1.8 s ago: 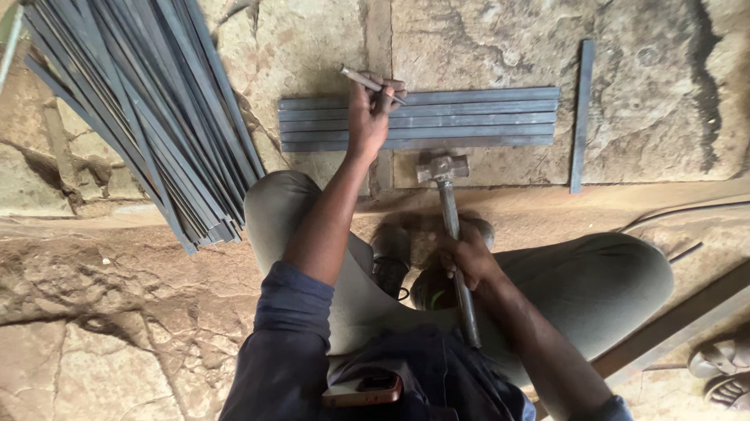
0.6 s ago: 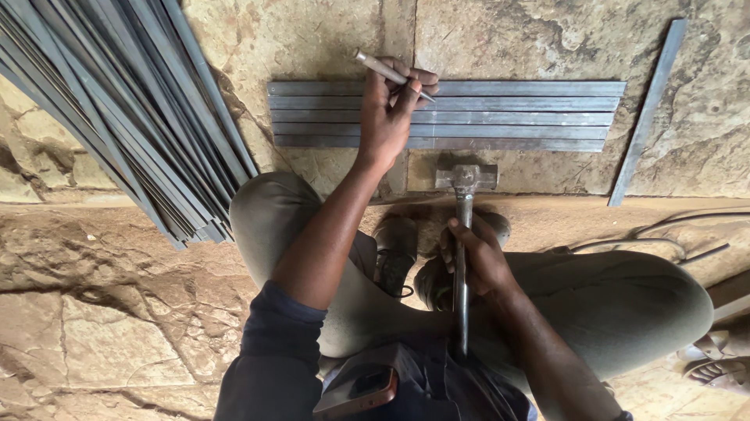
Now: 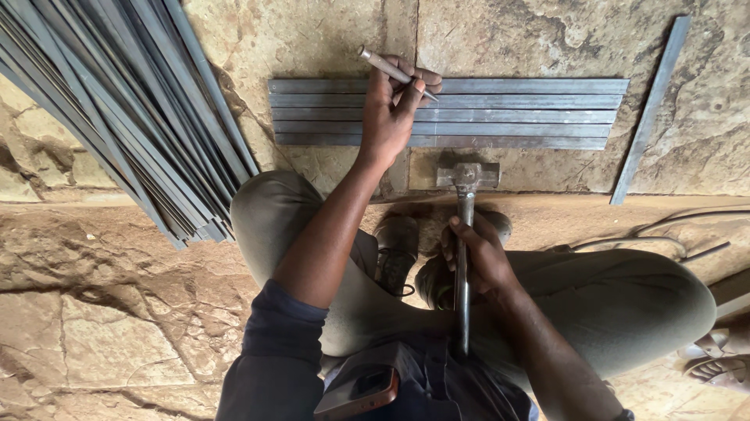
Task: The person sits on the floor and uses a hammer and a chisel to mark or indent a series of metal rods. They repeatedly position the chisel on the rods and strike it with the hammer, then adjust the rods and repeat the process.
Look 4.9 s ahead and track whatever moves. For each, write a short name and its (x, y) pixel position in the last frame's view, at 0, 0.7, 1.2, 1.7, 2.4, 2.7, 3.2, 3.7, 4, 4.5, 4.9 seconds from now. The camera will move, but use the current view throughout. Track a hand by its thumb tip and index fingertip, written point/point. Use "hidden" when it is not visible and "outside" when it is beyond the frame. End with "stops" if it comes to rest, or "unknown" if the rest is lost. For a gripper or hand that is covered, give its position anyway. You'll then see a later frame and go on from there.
metal-handled hammer: (465, 220) (458, 221) (485, 224) (676, 319) (514, 212) (479, 222) (475, 210) stops
pointed steel chisel: (398, 75) (410, 74) (425, 74) (439, 84) (427, 77) (363, 71) (383, 85) (384, 89) stops
left hand: (418, 80)/(410, 71) (430, 85)/(424, 78) (433, 83)/(432, 76) (446, 89)/(450, 85) (432, 85)/(429, 78) (386, 72)/(375, 64) (403, 85)/(395, 81) (404, 89)/(393, 83) (407, 89)/(398, 84) stops
right hand: (455, 219)/(452, 223) (469, 203)/(452, 224) (501, 201)/(473, 222) (711, 351)/(619, 304) (485, 222)/(495, 229) (455, 226)/(465, 228) (450, 215)/(457, 213) stops

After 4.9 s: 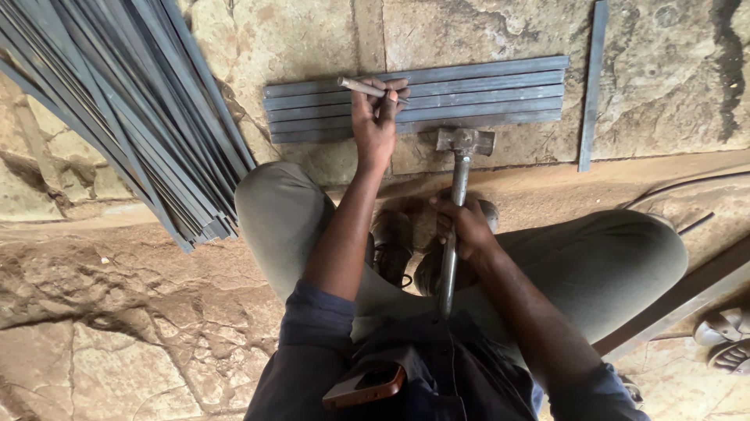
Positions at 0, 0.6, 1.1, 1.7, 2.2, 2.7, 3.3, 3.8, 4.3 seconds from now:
metal-handled hammer: (458, 194) (458, 199) (744, 222) (464, 203) (451, 193) (449, 191) (452, 193) (454, 201) (519, 210)
pointed steel chisel: (373, 91) (377, 89) (408, 94) (366, 84) (356, 107) (365, 107) (368, 107) (390, 103) (394, 102)
left hand: (391, 92)/(383, 86) (395, 95)/(390, 89) (413, 101)/(417, 88) (385, 81)/(381, 77) (374, 104)/(365, 101) (383, 104)/(373, 101) (385, 107)/(379, 104) (406, 109)/(400, 105) (408, 110)/(403, 109)
right hand: (434, 201)/(440, 201) (437, 201)/(442, 201) (708, 256)/(615, 208) (444, 215)/(446, 216) (430, 199)/(434, 203) (428, 198)/(433, 200) (432, 199)/(439, 203) (434, 204)/(442, 210) (496, 219)/(495, 236)

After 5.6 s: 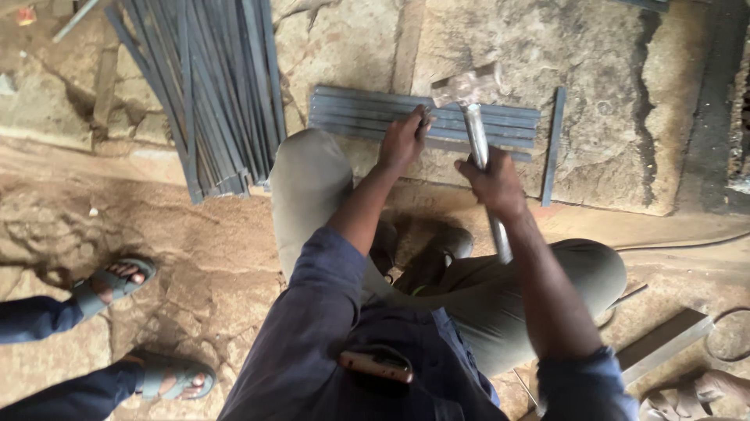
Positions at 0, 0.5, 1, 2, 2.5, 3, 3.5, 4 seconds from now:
metal-handled hammer: (478, 140) (447, 198) (440, 192) (441, 189) (467, 187) (666, 216) (473, 184) (471, 195)
pointed steel chisel: (423, 120) (372, 111) (387, 117) (392, 114) (419, 115) (425, 129) (382, 100) (366, 57)
left hand: (424, 124)/(423, 107) (387, 110)/(380, 109) (401, 116)/(394, 114) (407, 117)/(401, 113) (424, 121)/(426, 115) (427, 127)/(431, 116) (396, 105)/(391, 103) (384, 75)/(379, 66)
right hand: (460, 167)/(474, 169) (435, 200)/(436, 210) (427, 195)/(433, 199) (424, 192)/(425, 203) (462, 192)/(449, 207) (517, 157)/(525, 147) (451, 201)/(459, 208) (451, 204)/(450, 205)

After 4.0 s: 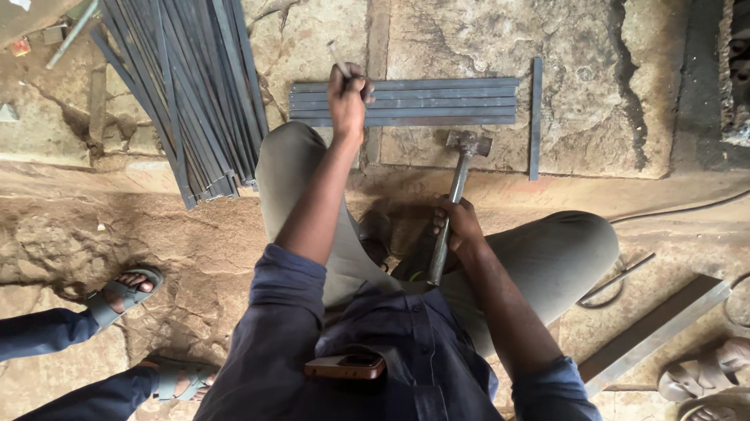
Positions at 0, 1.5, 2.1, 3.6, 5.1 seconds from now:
metal-handled hammer: (457, 187) (461, 180) (457, 185) (523, 180) (591, 178)
pointed steel chisel: (343, 66) (394, 92) (403, 95) hidden (448, 132)
set of five flat metal rods: (403, 103) (406, 98) (396, 103) (389, 125) (386, 134)
left hand: (362, 81)/(357, 73) (384, 125)/(389, 79) (406, 123)/(400, 76) (331, 193)/(329, 208) (447, 161)/(443, 109)
right hand: (439, 198)/(438, 198) (445, 191)/(442, 196) (447, 189)/(443, 192) (512, 184)/(515, 168) (645, 200)/(596, 187)

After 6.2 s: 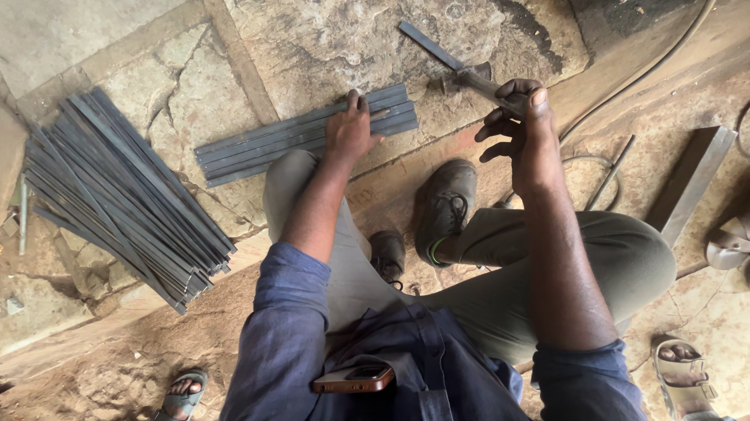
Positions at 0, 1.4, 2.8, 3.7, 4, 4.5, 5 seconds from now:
metal-handled hammer: (490, 91) (474, 77) (478, 83) (477, 90) (469, 107) (448, 149) (619, 113)
pointed steel chisel: (371, 115) (351, 73) (364, 74) (377, 69) (382, 71) (391, 72) (397, 82)
left hand: (382, 143)/(359, 95) (362, 72)/(353, 67) (376, 77)/(366, 68) (391, 79)/(384, 68) (393, 80)/(389, 69) (398, 81)/(396, 72) (401, 80)/(404, 70)
right hand: (541, 91)/(504, 93) (542, 100)/(507, 102) (538, 111)/(503, 110) (535, 115)/(503, 110) (561, 125)/(491, 128) (464, 141)/(433, 146) (592, 125)/(533, 113)

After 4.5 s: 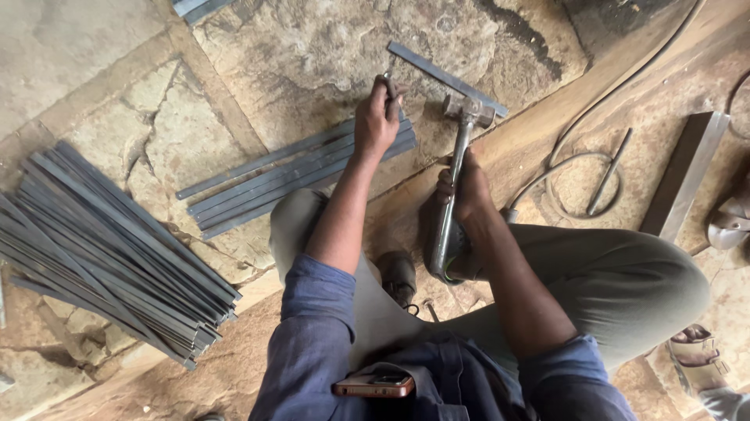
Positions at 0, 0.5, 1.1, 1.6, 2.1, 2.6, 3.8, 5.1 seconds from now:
metal-handled hammer: (459, 158) (678, 140) (466, 141) (454, 136) (455, 136) (462, 138) (466, 134) (468, 128)
pointed steel chisel: (389, 87) (397, 97) (359, 75) (342, 80) (343, 75) hidden (356, 104) (356, 107)
set of five flat metal rods: (301, 172) (301, 172) (301, 172) (301, 172) (301, 172) (304, 153) (306, 146) (307, 145)
left hand: (398, 95)/(395, 86) (401, 94)/(403, 84) (373, 75)/(368, 68) (357, 79)/(347, 74) (358, 72)/(348, 64) (369, 160)/(348, 107) (345, 137)/(338, 109) (340, 121)/(337, 102)
right hand: (475, 147)/(443, 157) (645, 154)/(569, 140) (461, 140)/(459, 162) (454, 133)/(446, 157) (455, 132)/(446, 156) (462, 134)/(450, 157) (466, 127)/(455, 150) (468, 124)/(457, 147)

